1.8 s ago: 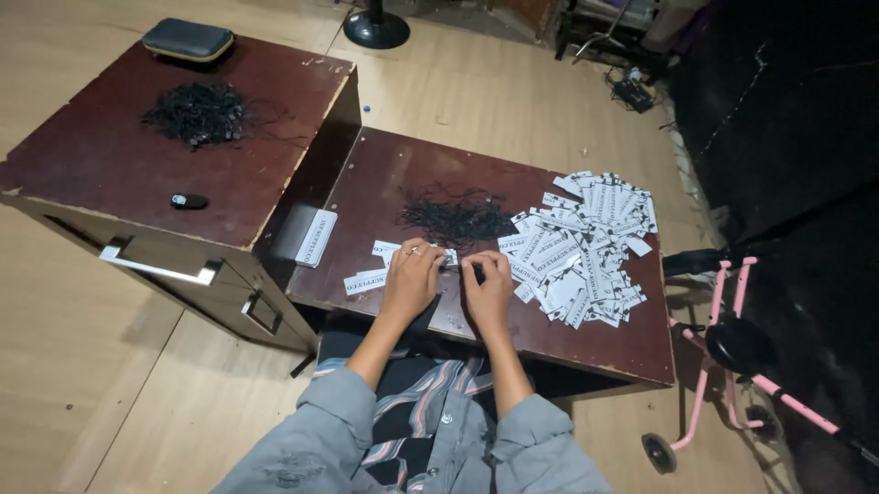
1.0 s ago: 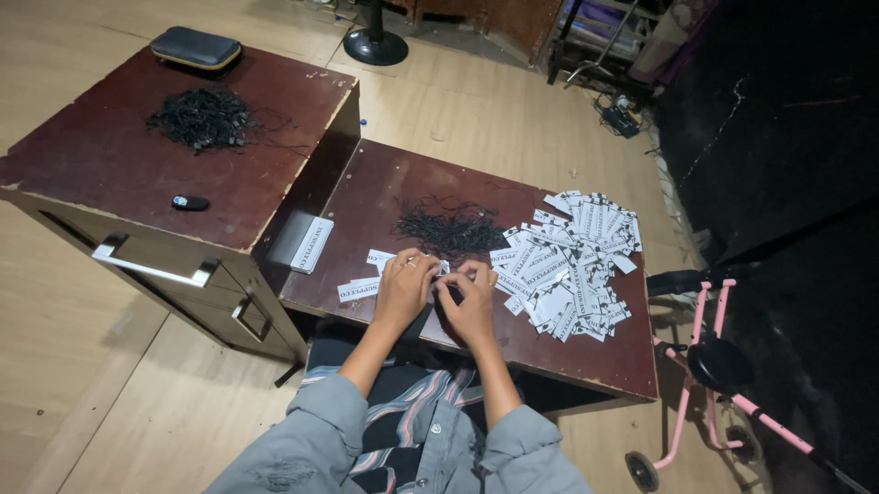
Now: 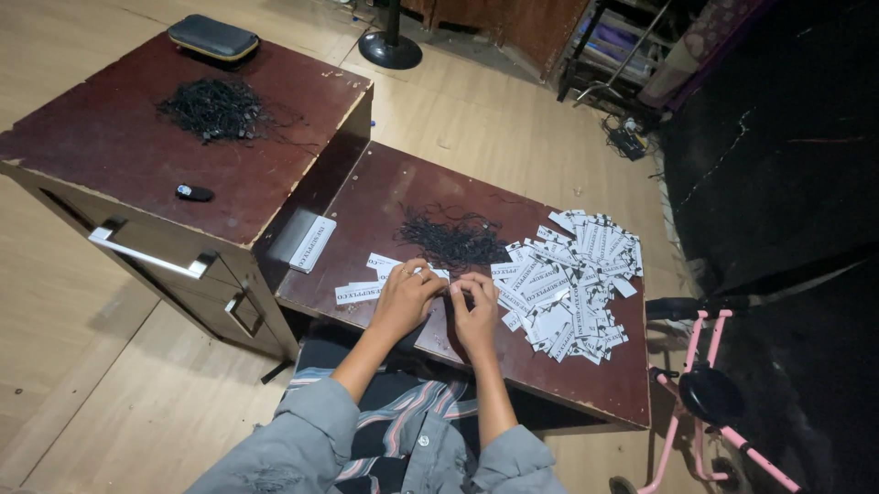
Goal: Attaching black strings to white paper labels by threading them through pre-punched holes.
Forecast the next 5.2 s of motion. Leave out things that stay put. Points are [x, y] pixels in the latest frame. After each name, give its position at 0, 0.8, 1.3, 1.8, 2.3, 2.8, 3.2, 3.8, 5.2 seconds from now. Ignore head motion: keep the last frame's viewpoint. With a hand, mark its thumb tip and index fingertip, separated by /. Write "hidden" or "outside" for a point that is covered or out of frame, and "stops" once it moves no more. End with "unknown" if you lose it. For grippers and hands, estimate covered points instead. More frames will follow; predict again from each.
right hand: [454, 286]/[455, 289] [452, 289]/[451, 284] [442, 295]/[442, 292] [439, 296]/[442, 295] [458, 287]/[455, 287] [458, 283]/[456, 282] [456, 288]/[454, 282] [443, 291]/[443, 289] [458, 288]/[458, 287]

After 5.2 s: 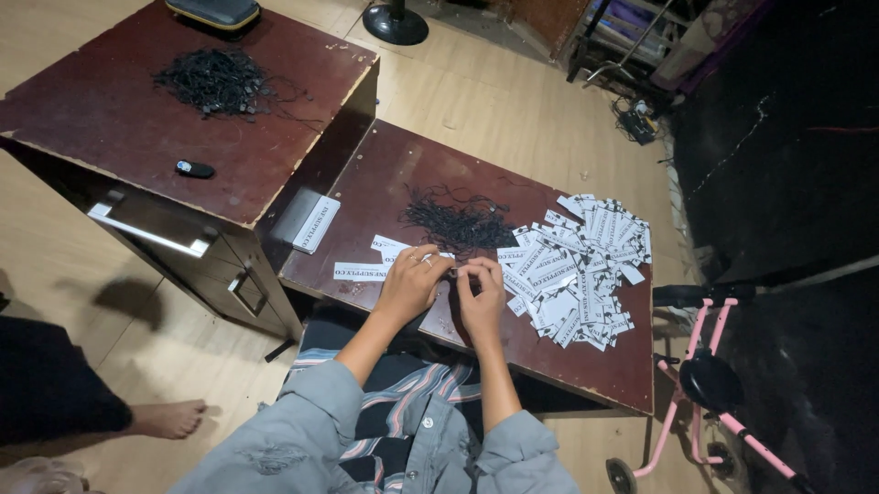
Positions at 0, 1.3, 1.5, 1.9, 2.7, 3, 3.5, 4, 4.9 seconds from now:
white printed paper label: [441, 262] [440, 257] [441, 257] [442, 258] [443, 265] [443, 270] [444, 272] [444, 273] [488, 243]
thin black string: [453, 272] [452, 267] [451, 265] [450, 266] [458, 271] [454, 272] [461, 275] [465, 273] [497, 273]
left hand: [438, 270]/[452, 264] [444, 267]/[451, 261] [445, 264]/[447, 260] [443, 262]/[445, 257] [446, 274]/[458, 265] [439, 272]/[456, 262] [440, 276]/[457, 269] [447, 277]/[455, 269] [452, 266]/[448, 241]
right hand: [464, 272]/[463, 271] [447, 276]/[448, 275] [451, 275]/[450, 272] [450, 278]/[453, 264] [462, 274]/[465, 272] [456, 273]/[463, 267] [469, 273]/[477, 269] [482, 268]/[489, 263] [507, 268]/[509, 266]

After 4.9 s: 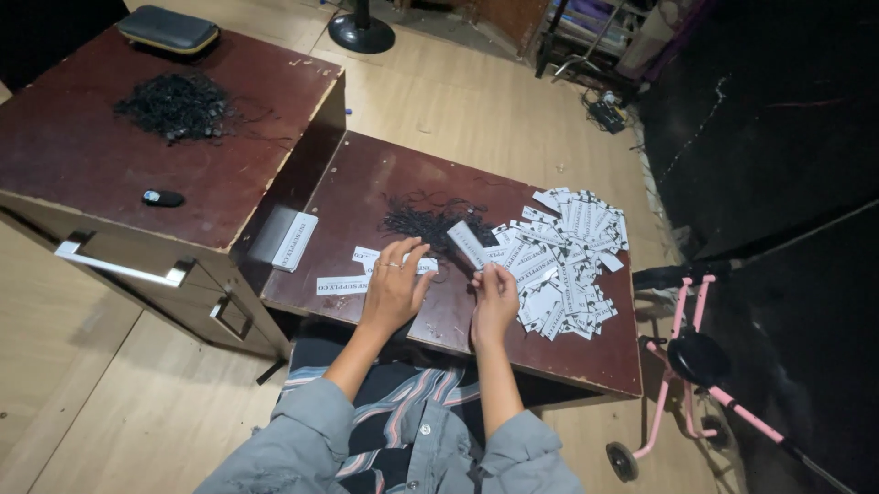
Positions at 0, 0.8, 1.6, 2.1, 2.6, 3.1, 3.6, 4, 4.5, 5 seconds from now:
left hand: [433, 270]/[427, 246] [417, 252]/[413, 244] [427, 268]/[425, 258] [432, 277]/[422, 264] [429, 274]/[431, 271] [425, 272]/[430, 270] [420, 269]/[424, 260] stops
right hand: [488, 267]/[490, 265] [503, 273]/[511, 261] [447, 275]/[450, 278] [465, 273]/[461, 275] [464, 273]/[463, 267] [496, 275]/[492, 265] [464, 277]/[457, 268] [478, 265]/[475, 253] [477, 242]/[475, 238] [490, 234]/[491, 231]

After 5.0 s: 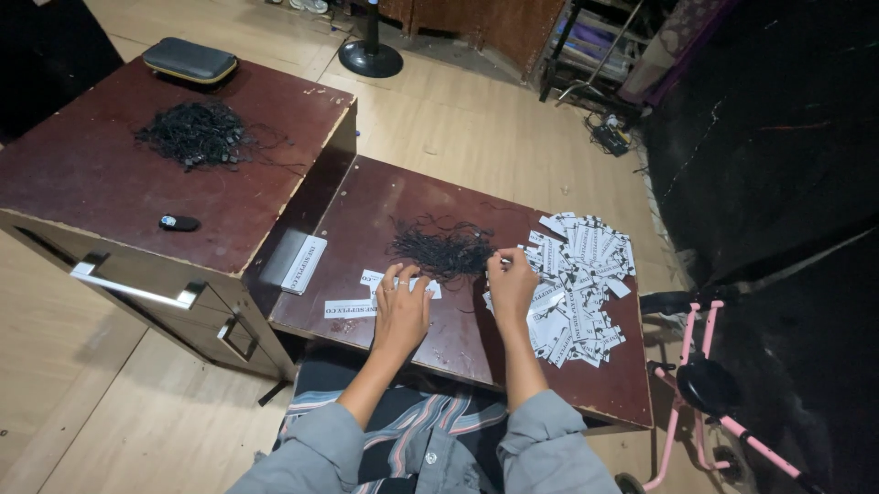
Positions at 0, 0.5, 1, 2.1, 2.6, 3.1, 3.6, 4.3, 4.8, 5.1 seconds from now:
thin black string: [494, 261] [490, 242] [493, 230] [471, 257] [469, 278] [481, 301] [440, 301] [445, 307] [455, 298] [450, 299]
left hand: [429, 293]/[426, 283] [430, 293]/[427, 284] [430, 294]/[428, 285] [446, 298]/[434, 273] [436, 293]/[432, 297] [417, 282]/[417, 288] [435, 311]/[437, 292] [442, 316]/[439, 287] [431, 298]/[423, 286] [435, 296]/[434, 289]
right hand: [496, 258]/[497, 255] [495, 250]/[497, 239] [505, 225]/[500, 222] [475, 257]/[474, 251] [473, 270]/[471, 266] [498, 304]/[493, 300] [445, 306]/[441, 292] [446, 310]/[447, 313] [457, 303]/[458, 305] [454, 305]/[454, 307]

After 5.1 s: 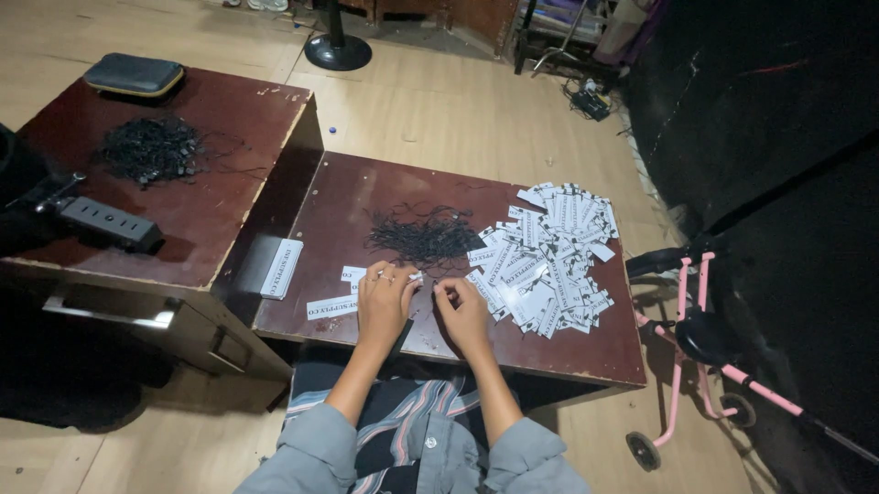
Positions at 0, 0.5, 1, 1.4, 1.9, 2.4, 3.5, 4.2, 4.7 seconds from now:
left hand: [417, 283]/[414, 276] [421, 289]/[431, 285] [423, 290]/[433, 280] [424, 288]/[429, 277] [418, 287]/[421, 283] [412, 281]/[413, 274] [416, 289]/[427, 285] [423, 294]/[436, 290] [423, 285]/[426, 278]
right hand: [437, 290]/[438, 291] [438, 289]/[437, 290] [435, 284]/[441, 273] [437, 285]/[436, 282] [480, 275]/[476, 275] [439, 287]/[441, 276] [433, 292]/[432, 291] [448, 284]/[444, 283] [436, 293]/[433, 289]

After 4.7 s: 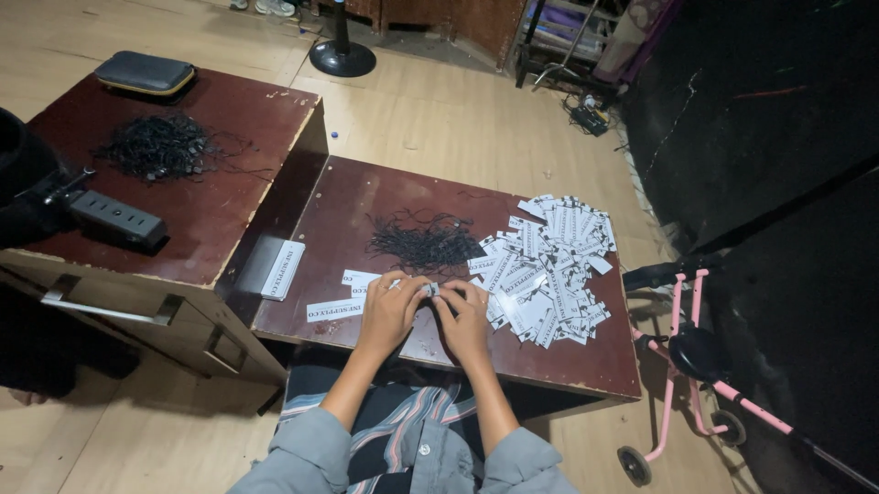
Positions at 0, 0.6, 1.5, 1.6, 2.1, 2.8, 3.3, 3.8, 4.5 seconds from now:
left hand: [425, 290]/[427, 284] [422, 290]/[420, 285] [421, 297]/[432, 294] [422, 297]/[434, 294] [422, 299]/[432, 296] [423, 303]/[435, 300] [423, 295]/[431, 291] stops
right hand: [436, 299]/[433, 295] [429, 301]/[429, 300] [440, 296]/[437, 298] [442, 295]/[438, 298] [446, 293]/[441, 298] [453, 291]/[448, 299] [445, 293]/[439, 289] [430, 302]/[429, 300] [429, 300]/[429, 299]

